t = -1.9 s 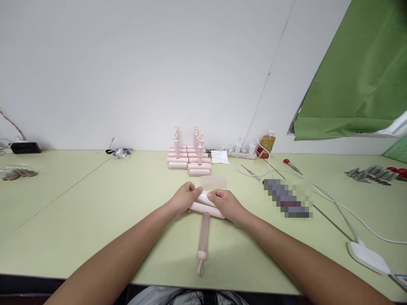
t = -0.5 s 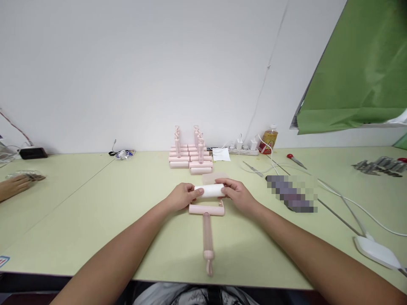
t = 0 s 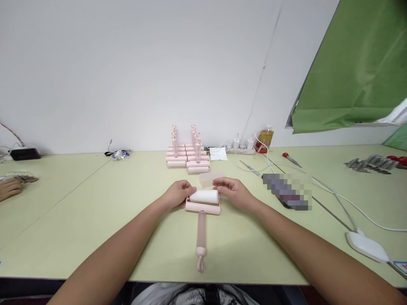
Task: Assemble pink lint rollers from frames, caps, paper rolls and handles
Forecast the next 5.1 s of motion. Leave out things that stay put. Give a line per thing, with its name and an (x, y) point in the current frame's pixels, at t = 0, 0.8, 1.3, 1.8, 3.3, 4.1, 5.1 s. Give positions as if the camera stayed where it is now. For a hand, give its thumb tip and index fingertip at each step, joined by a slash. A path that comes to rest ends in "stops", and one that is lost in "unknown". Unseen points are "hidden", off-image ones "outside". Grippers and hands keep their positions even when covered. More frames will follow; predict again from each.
white paper roll: (204, 197) (209, 185) (210, 187) (209, 190) (207, 192) (206, 189) (207, 193)
left hand: (199, 187)/(191, 192) (196, 187)/(195, 178) (197, 193)/(201, 184) (196, 194)/(200, 187) (192, 191)/(197, 187) (189, 190)/(192, 189) (200, 197)/(199, 190)

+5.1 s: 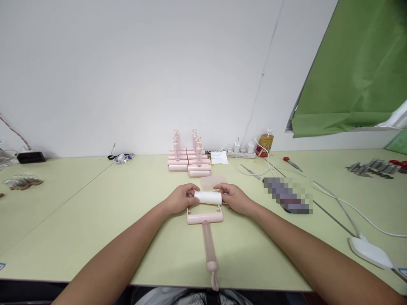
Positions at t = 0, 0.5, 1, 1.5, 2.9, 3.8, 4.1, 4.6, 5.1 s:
white paper roll: (208, 197) (197, 178) (242, 170) (225, 178) (222, 176) stops
pink roller frame: (205, 218) (205, 218) (205, 218) (213, 217) (212, 206) (206, 208) stops
translucent pink handle tube: (209, 242) (209, 242) (209, 242) (209, 242) (211, 227) stops
pink handle cap with loop: (213, 274) (213, 274) (213, 274) (213, 274) (216, 252) stops
pink lint roller: (177, 163) (177, 163) (177, 163) (177, 163) (177, 163) (188, 148) (161, 161) (162, 160) (164, 155)
left hand: (201, 201)/(200, 194) (188, 179)/(183, 176) (209, 203)/(207, 198) (220, 216)/(217, 208) (215, 202)/(214, 197) (187, 140)/(182, 142) (162, 154)/(157, 152) (159, 150)/(150, 148) (182, 151)/(175, 148)
right hand: (219, 198)/(213, 190) (218, 194)/(214, 183) (238, 170)/(248, 158) (224, 179)/(227, 165) (215, 195)/(208, 195) (213, 201)/(208, 196) stops

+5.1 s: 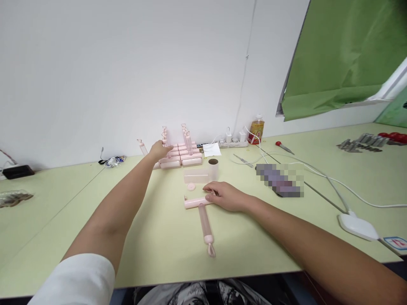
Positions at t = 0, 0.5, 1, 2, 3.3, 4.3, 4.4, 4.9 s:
pink roller frame: (200, 202) (200, 202) (200, 202) (200, 202) (199, 202) (196, 181) (197, 187) (192, 203)
translucent pink handle tube: (205, 221) (205, 221) (205, 221) (205, 221) (205, 219) (208, 196) (210, 197) (208, 203)
pink handle cap with loop: (210, 245) (210, 245) (210, 245) (210, 245) (210, 243) (230, 218) hidden hidden
pink lint roller: (169, 159) (163, 160) (159, 160) (151, 159) stops
translucent roller cover: (170, 165) (164, 166) (159, 167) hidden (155, 168) stops
left hand: (173, 148)/(166, 145) (166, 154)/(161, 153) (161, 156)/(158, 151) (167, 142)/(165, 133) (193, 183)/(195, 186) (196, 193)/(185, 196) (196, 195)/(193, 190) (197, 198)/(208, 197)
right hand: (207, 197)/(203, 192) (206, 198)/(202, 192) (207, 197)/(203, 192) (207, 197)/(203, 194) (207, 200)/(200, 187) (205, 200)/(202, 194) (204, 207)/(205, 204) (203, 210)/(196, 205)

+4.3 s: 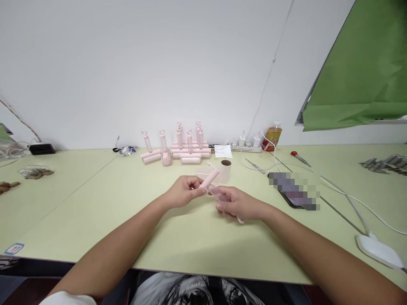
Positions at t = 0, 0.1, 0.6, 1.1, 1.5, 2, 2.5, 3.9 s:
pink roller frame: (209, 179) (209, 185) (203, 199) (205, 201) (190, 177) (198, 173) (207, 176) (202, 178)
translucent pink handle tube: (219, 195) (220, 197) (218, 202) (219, 204) (219, 204) (200, 207) (197, 206) (201, 209)
left hand: (207, 190)/(196, 192) (207, 192)/(204, 188) (208, 195)/(218, 196) (210, 203)/(206, 206) (197, 178)/(196, 181) (198, 171)/(196, 175) (205, 177)/(203, 177) (201, 176)/(200, 175)
right hand: (215, 199)/(211, 193) (214, 205)/(213, 203) (213, 207)/(204, 202) (213, 213)/(207, 207) (217, 213)/(224, 212) (204, 206)/(204, 205) (203, 208)/(202, 207) (205, 213)/(210, 213)

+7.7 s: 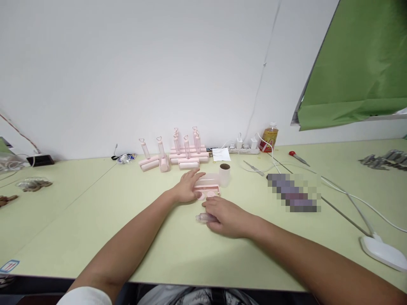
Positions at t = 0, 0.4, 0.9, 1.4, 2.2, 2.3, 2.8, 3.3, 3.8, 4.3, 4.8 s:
translucent pink handle tube: (205, 218) (203, 212) (196, 198) (199, 211) (182, 185) (178, 187) (192, 194) (210, 186) (228, 165) stops
pink handle cap with loop: hidden hidden (212, 201) (211, 210) (220, 193) (224, 187) (227, 189) stops
left hand: (200, 194)/(204, 175) (207, 217)/(203, 211) (191, 199)/(187, 201) (205, 217)/(200, 217) (186, 183)/(186, 191) (183, 180)/(183, 188) (188, 181)/(188, 184) (201, 191)/(200, 186) (205, 195)/(205, 199) (192, 188)/(193, 186) (193, 192)/(197, 188)
right hand: (211, 222)/(213, 223) (206, 216)/(208, 214) (209, 204)/(216, 211) (208, 212)/(220, 220) (219, 195)/(232, 204) (223, 187)/(238, 194) (225, 191)/(237, 197) (223, 188)/(218, 183) (229, 158)/(231, 160) (225, 163)/(225, 166) (214, 216)/(212, 220)

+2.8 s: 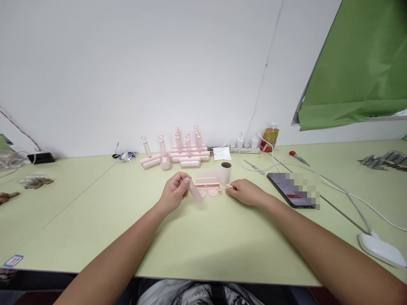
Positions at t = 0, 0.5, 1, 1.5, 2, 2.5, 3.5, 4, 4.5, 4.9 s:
translucent pink handle tube: (194, 191) (212, 183) (229, 163) stops
pink lint roller: (165, 157) (165, 157) (165, 157) (165, 157) (165, 157) (165, 157) (171, 164) (176, 170) (149, 166) (156, 169)
translucent roller cover: (166, 166) (166, 166) (166, 166) (166, 166) (166, 166) (166, 166) (196, 173) (220, 179) (181, 172) (183, 179)
left hand: (190, 178)/(190, 182) (203, 188)/(202, 184) (206, 193)/(206, 197) (194, 186)/(194, 184) (195, 190)/(198, 186) (185, 176)/(185, 173) unknown
right hand: (226, 190)/(238, 195) (224, 186)/(220, 180) (230, 156)/(232, 158) (226, 161)/(226, 165) (215, 213)/(213, 217) (213, 215)/(208, 215) (209, 207)/(205, 206) (217, 179)/(214, 182) (185, 180)/(187, 174) (181, 174)/(181, 169)

